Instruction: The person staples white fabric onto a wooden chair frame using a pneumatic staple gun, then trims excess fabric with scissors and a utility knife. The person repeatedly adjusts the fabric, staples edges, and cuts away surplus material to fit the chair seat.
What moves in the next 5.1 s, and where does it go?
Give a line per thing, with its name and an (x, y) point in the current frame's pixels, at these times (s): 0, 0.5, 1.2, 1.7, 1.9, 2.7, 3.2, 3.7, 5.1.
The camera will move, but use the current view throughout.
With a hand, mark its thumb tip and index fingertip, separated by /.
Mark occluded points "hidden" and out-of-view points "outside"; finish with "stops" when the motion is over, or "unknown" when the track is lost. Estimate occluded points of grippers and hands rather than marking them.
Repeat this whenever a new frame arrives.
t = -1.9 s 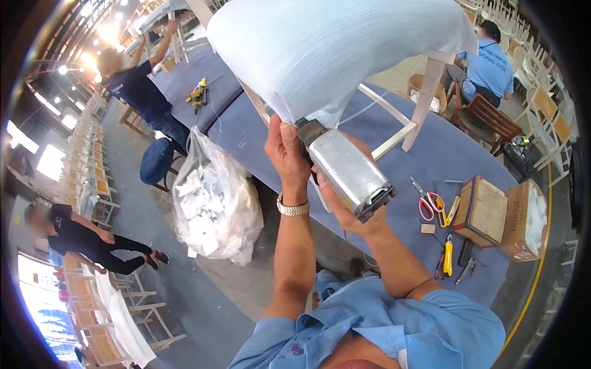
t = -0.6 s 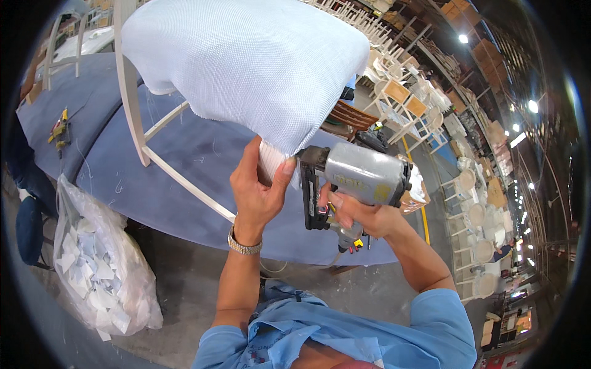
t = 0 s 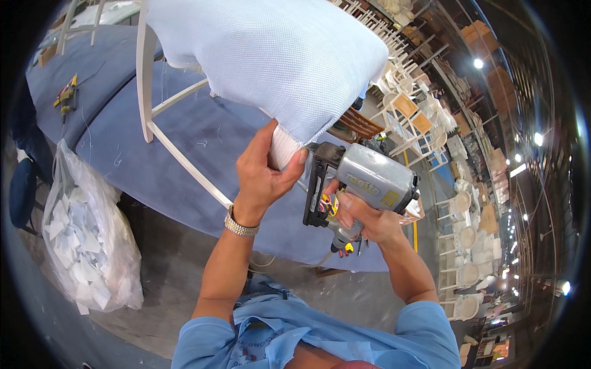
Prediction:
silver pneumatic staple gun: (365, 184) (367, 188) (376, 190) (326, 217) (292, 224) (295, 229) stops
yellow and blue screwdriver: (341, 208) (341, 208) (341, 208) (341, 208) (341, 208) (340, 191) (331, 201) (336, 204) (248, 245)
left hand: (300, 148)/(281, 120) (306, 154)/(283, 123) (294, 157)/(283, 130) (270, 139)/(274, 127) (274, 146)/(260, 127) (197, 270)/(204, 271) (208, 275)/(210, 273) (198, 268)/(195, 271) (289, 141)/(296, 154)
right hand: (339, 197)/(330, 184) (338, 200)/(334, 187) (336, 200)/(336, 209) (316, 234)/(319, 201) (295, 235)/(293, 213) (328, 211)/(328, 204) (329, 211)/(331, 202) (332, 215)/(337, 209) (271, 238)/(251, 227)

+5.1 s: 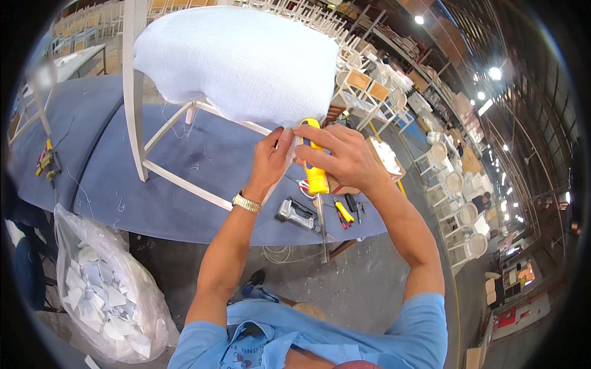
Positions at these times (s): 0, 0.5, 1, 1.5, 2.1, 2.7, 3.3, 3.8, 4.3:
yellow and blue screwdriver: (316, 171) (386, 143) (353, 141) (386, 163) (319, 222) (325, 188) stops
left hand: (284, 133)/(289, 142) (276, 124)/(286, 140) (259, 124)/(266, 141) (256, 120)/(259, 109) (248, 124)/(226, 103) (193, 186)/(197, 165) (232, 294)/(234, 291) (275, 229)/(279, 226) (287, 206)/(282, 206)
right hand: (300, 199)/(288, 191) (394, 155)/(382, 133) (338, 148)/(333, 134) (337, 148)/(345, 139) (310, 229)/(315, 226) (306, 191)/(307, 180) (303, 189)/(301, 178) (298, 191)/(298, 183) (299, 193)/(298, 183)

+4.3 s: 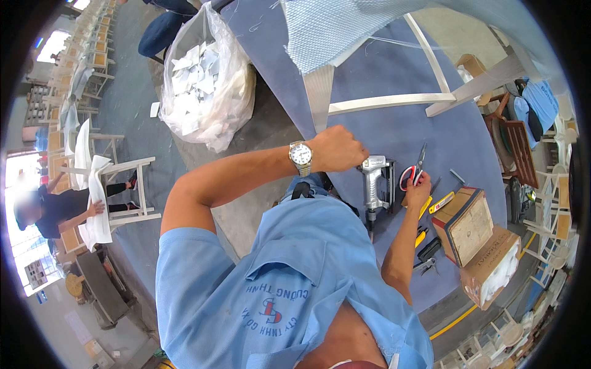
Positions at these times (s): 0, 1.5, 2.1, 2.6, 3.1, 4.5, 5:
red and white scissors: (415, 173) (353, 106) (347, 106) (344, 101) (342, 95) (417, 185) (416, 189)
left hand: (355, 160)/(353, 153) (309, 34)/(292, 12) (308, 31)/(302, 21) (307, 32)/(293, 10) (309, 33)/(281, 7) outside/(414, 20) (387, 18)/(420, 50)
right hand: (411, 180)/(422, 172) (321, 135)/(339, 70) (317, 129)/(339, 67) (320, 115)/(340, 72) (319, 106)/(340, 69) (405, 189)/(417, 187) (462, 203)/(496, 171)

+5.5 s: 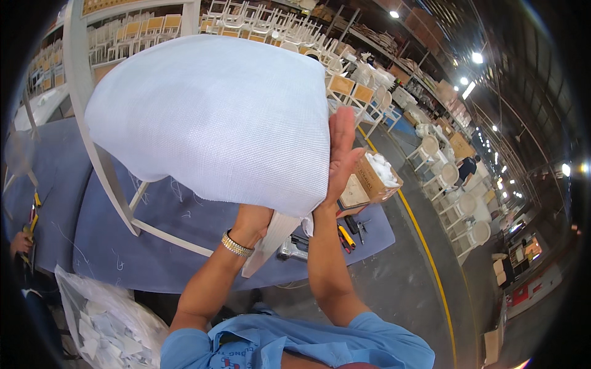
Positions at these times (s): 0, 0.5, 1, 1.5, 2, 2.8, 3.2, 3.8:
silver pneumatic staple gun: (294, 248) (294, 248) (294, 248) (301, 244) (299, 235) (311, 222) (304, 209) (320, 196)
left hand: (275, 187)/(271, 171) (257, 182)/(256, 171) (237, 188)/(246, 183) (236, 200)/(245, 191) (254, 189)/(257, 193) (233, 185)/(239, 192) (235, 187)/(241, 190) (236, 180)/(242, 180)
right hand: (375, 149)/(354, 108) (363, 152)/(343, 107) (312, 251)/(304, 253) (306, 243)/(305, 246) (296, 250)/(296, 243) (300, 223)/(296, 206) (295, 225)/(294, 211) (312, 221)/(314, 206)

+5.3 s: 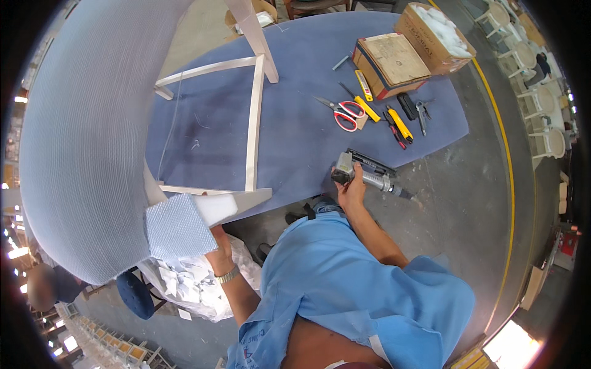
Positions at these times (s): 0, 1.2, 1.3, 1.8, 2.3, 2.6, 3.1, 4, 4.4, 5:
silver pneumatic staple gun: (362, 173) (339, 153) stops
yellow utility knife: (400, 125) (395, 127) (376, 109) (162, 244) (153, 293) (150, 293) (146, 267) (140, 266) (139, 274) (134, 239)
small white fabric scrap: (180, 229) (180, 229) (180, 229) (177, 225) (179, 221) (178, 221) (184, 223) (183, 215) (182, 220) (180, 220)
left hand: (188, 219)/(197, 202) (183, 277)/(178, 231) (167, 250)/(163, 220) (164, 235)/(169, 219) (166, 231)/(163, 217) (168, 228)/(164, 217) (175, 228)/(167, 221) (176, 223)/(165, 215) (179, 225)/(167, 219) (182, 224)/(168, 220)
right hand: (355, 163)/(348, 162) (393, 120)/(386, 114) (373, 98)/(363, 94) (201, 132)/(137, 159) (165, 149)/(141, 234) (164, 152)/(145, 231) (169, 128)/(150, 205) (164, 129)/(145, 206) (163, 132)/(145, 214) (175, 102)/(148, 176)

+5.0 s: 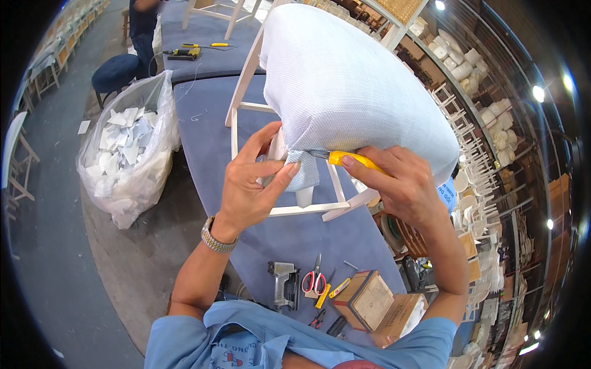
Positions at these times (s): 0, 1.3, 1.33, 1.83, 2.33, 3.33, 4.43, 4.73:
yellow utility knife: (348, 160) (337, 167) (337, 167) (364, 184) (330, 279) (306, 264) stops
small white fabric scrap: (302, 172) (299, 182) (299, 182) (270, 186) (199, 265) hidden hidden hidden
left hand: (294, 171)/(297, 161) (295, 177)/(300, 170) (295, 177)/(300, 170) (268, 184)/(270, 180) (196, 264)/(199, 266) (132, 146)/(123, 148) (154, 229)/(153, 231) (155, 240)/(157, 240)
right hand: (375, 176)/(349, 162) (357, 187)/(333, 171) (356, 187)/(332, 171) (369, 192)/(369, 182) (327, 281)/(332, 270) (293, 184)/(310, 177) (302, 178)/(306, 170) (307, 179)/(308, 173)

